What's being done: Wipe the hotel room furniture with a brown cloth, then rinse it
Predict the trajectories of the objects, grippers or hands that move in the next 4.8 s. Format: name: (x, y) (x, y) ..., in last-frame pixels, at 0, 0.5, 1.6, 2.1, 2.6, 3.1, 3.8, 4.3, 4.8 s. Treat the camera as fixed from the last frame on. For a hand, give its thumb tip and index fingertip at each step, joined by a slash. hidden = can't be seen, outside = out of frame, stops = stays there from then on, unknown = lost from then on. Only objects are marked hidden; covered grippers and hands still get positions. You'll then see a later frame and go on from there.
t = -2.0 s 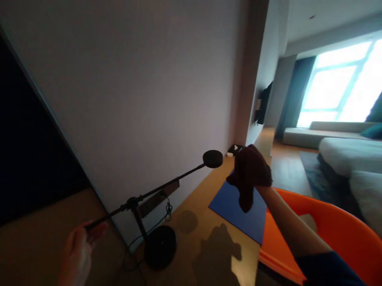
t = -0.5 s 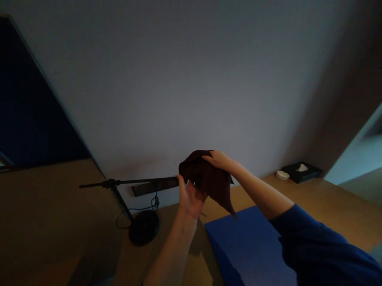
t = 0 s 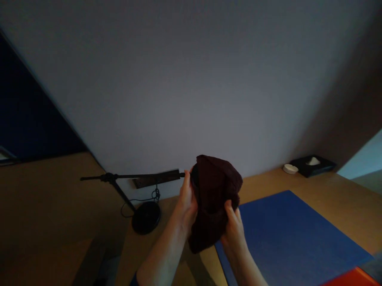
brown cloth: (214, 199) (212, 246) (176, 183) (164, 201) (156, 204) (154, 216) (150, 231) (144, 237) hidden
left hand: (186, 170)/(198, 165) (137, 229)/(142, 225) (107, 216)/(112, 214) (121, 203)/(123, 199) (124, 202)/(128, 199) stops
right hand: (226, 198)/(222, 190) (215, 227)/(212, 222) (177, 180)/(179, 180) (169, 193)/(170, 195) (157, 204)/(159, 205) unknown

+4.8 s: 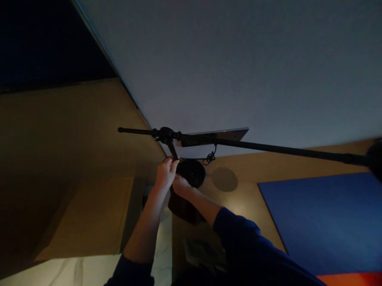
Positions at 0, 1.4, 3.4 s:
brown cloth: hidden (275, 165) (249, 192)

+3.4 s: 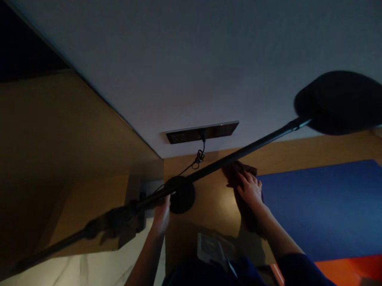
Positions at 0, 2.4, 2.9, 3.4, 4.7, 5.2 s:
brown cloth: (242, 187) (292, 242) (262, 232) (304, 218) (317, 148) outside
right hand: (241, 185)/(240, 174) (317, 262)/(303, 240) (268, 252)/(258, 238) (286, 231)/(288, 214) (320, 150)/(313, 146) outside

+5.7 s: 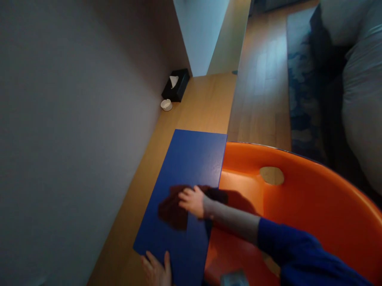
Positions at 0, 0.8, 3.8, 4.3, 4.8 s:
brown cloth: (179, 207) outside (234, 179) (243, 218) hidden
left hand: (163, 253)/(147, 253) (165, 252)/(147, 253) outside outside outside
right hand: (186, 208)/(184, 206) outside/(198, 272) (216, 176)/(214, 175) (245, 210)/(242, 217) unknown

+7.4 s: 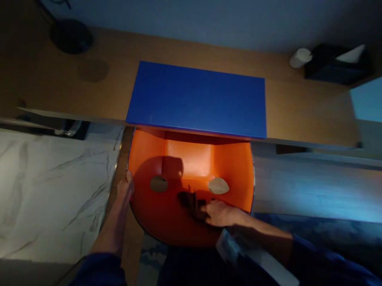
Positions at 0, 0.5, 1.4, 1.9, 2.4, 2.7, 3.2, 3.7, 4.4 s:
brown cloth: (194, 205) (295, 211) (301, 99) (228, 89) (214, 115) (183, 79) (263, 61) (293, 107) (310, 84)
left hand: (130, 171)/(131, 178) (127, 173)/(128, 181) (234, 123)/(214, 128) (233, 124)/(216, 129) (234, 126)/(215, 134) (234, 127)/(217, 133) (235, 120)/(213, 130) (265, 90)/(234, 97) (306, 61)/(297, 43)
right hand: (206, 217)/(202, 215) (312, 201)/(303, 195) (294, 99)/(291, 95) (231, 96)/(223, 89) (228, 128)/(216, 128) (185, 88)/(176, 83) (262, 67)/(262, 60) (304, 125)/(298, 110) (312, 92)/(302, 84)

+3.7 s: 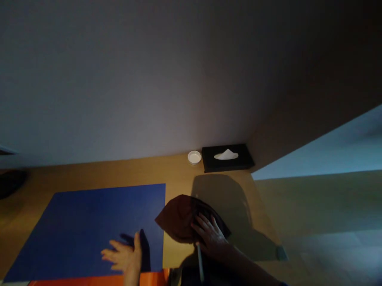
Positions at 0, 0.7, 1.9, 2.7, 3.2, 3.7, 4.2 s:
brown cloth: (190, 218) (199, 192) (197, 200) (191, 197) (195, 204) (204, 218) (208, 222)
small white round ashtray: (194, 157) (195, 156) (187, 210) (191, 210) (189, 204) (195, 203) (194, 198)
left hand: (137, 228)/(111, 240) (200, 162)/(188, 150) (193, 220)/(184, 201) (195, 221)/(192, 198) (197, 212)/(188, 198) (199, 207)/(190, 193) (201, 211)/(188, 189)
right hand: (200, 244)/(192, 225) (194, 209)/(191, 194) (206, 208)/(203, 209) (203, 214)/(199, 210) (211, 227)/(203, 224) (205, 188)/(189, 200) (206, 202)/(193, 209)

